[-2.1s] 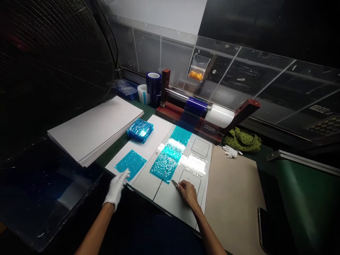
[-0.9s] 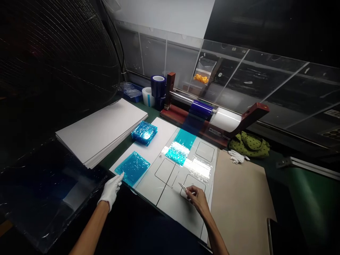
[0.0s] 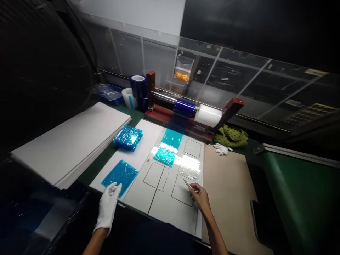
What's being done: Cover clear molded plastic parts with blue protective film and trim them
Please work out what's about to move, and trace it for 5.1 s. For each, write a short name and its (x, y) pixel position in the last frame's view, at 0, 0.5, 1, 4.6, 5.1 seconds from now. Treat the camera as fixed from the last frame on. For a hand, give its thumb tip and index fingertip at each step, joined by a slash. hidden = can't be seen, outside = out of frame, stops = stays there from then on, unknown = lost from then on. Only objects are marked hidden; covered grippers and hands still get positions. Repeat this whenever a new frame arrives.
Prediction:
slim utility knife: (188, 186) (203, 184) (213, 200) (234, 230) (234, 230)
left hand: (122, 184)/(118, 182) (188, 181)/(191, 163) (188, 170)/(193, 167) unknown
right hand: (190, 187)/(190, 188) (205, 186)/(204, 187) (212, 190)/(211, 191) unknown

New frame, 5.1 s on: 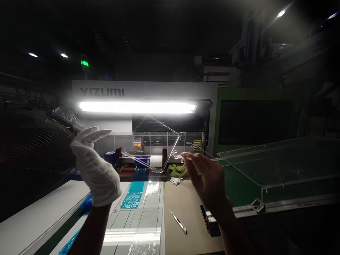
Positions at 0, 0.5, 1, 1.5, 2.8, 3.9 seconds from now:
clear molded plastic part: (151, 142) (143, 150) (156, 137) (162, 146) outside outside
clear molded plastic part: (205, 170) (200, 176) (203, 169) (205, 175) outside outside
clear S-shaped plastic sprue: (177, 156) (175, 160) (186, 152) (187, 160) (164, 248) (161, 248)
left hand: (72, 149)/(105, 129) (60, 148)/(97, 131) (77, 142)/(106, 130) (102, 148)/(119, 135) outside/(139, 209) outside/(148, 223)
right hand: (186, 161)/(180, 158) (184, 169)/(177, 166) (195, 160)/(189, 156) (197, 168)/(191, 166) outside/(183, 213) outside/(178, 220)

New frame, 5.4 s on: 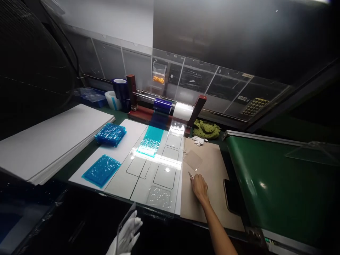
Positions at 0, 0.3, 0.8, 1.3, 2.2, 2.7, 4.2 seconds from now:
slim utility knife: (192, 179) (196, 196) outside outside outside (211, 196) (211, 196)
clear molded plastic part: hidden outside outside outside outside (150, 250) (160, 196)
right hand: (193, 177)/(194, 179) (197, 200)/(191, 199) unknown

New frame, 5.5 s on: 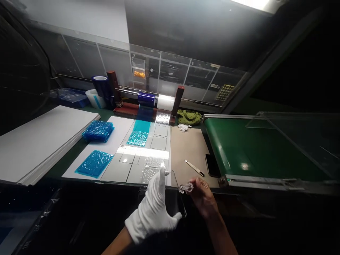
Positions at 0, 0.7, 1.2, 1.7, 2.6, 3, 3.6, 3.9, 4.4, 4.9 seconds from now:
slim utility knife: (194, 168) (194, 168) (194, 168) (194, 168) (194, 168) (194, 168) (194, 165) (192, 201) outside outside
clear molded plastic part: (171, 195) (172, 220) (186, 226) (182, 220) (157, 230) (144, 218) (131, 214) (155, 227) outside outside
clear S-shaped plastic sprue: (185, 188) (195, 222) (210, 234) (207, 223) hidden hidden hidden hidden hidden hidden
left hand: (178, 213)/(160, 170) (187, 254)/(188, 208) (200, 252)/(205, 217) (201, 253)/(203, 207) (161, 224)/(159, 202) (152, 219)/(152, 202) (131, 218)/(140, 200) outside/(162, 197) outside/(201, 236) outside/(220, 247)
right hand: (196, 179)/(189, 181) (199, 221)/(194, 226) (221, 227)/(208, 233) (213, 222)/(206, 229) (279, 239)/(276, 233) (214, 208)/(213, 213) (193, 165)/(191, 165) (195, 201)/(187, 205) outside outside

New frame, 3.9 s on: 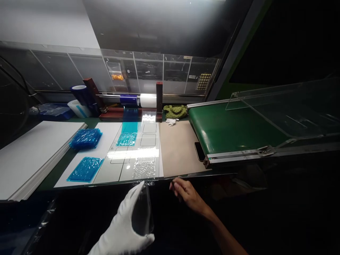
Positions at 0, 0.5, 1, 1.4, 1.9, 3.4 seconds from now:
slim utility knife: (175, 183) (184, 234) (189, 242) (191, 243) (199, 203) (187, 159)
clear molded plastic part: (143, 212) (164, 245) (172, 251) (175, 247) (165, 214) (145, 155)
left hand: (149, 231)/(143, 184) outside/(173, 206) outside/(186, 209) outside/(193, 208) (176, 243)/(169, 186) (131, 165)/(110, 155)
right hand: (175, 181)/(170, 187) outside/(180, 247) outside outside (193, 210)/(197, 210) (151, 149)/(150, 132)

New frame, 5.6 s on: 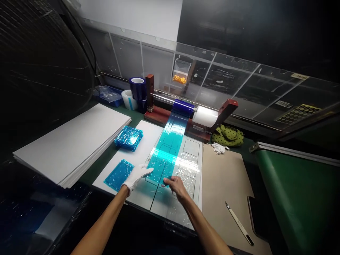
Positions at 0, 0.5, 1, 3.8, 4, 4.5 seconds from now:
slim utility knife: (240, 223) (240, 223) (233, 214) (200, 176) (211, 183) (214, 183)
blue protective film strip: (165, 157) (159, 171) (158, 170) stops
left hand: (154, 169)/(151, 172) (137, 209)/(135, 215) (137, 210)/(134, 213) (177, 185)/(174, 181) (173, 190)/(174, 181) (179, 211)/(176, 196)
right hand: (163, 178)/(164, 185) (146, 228)/(152, 241) (230, 209)/(233, 205) (195, 174)/(195, 178) (208, 180)/(206, 184) (212, 184)/(210, 184)

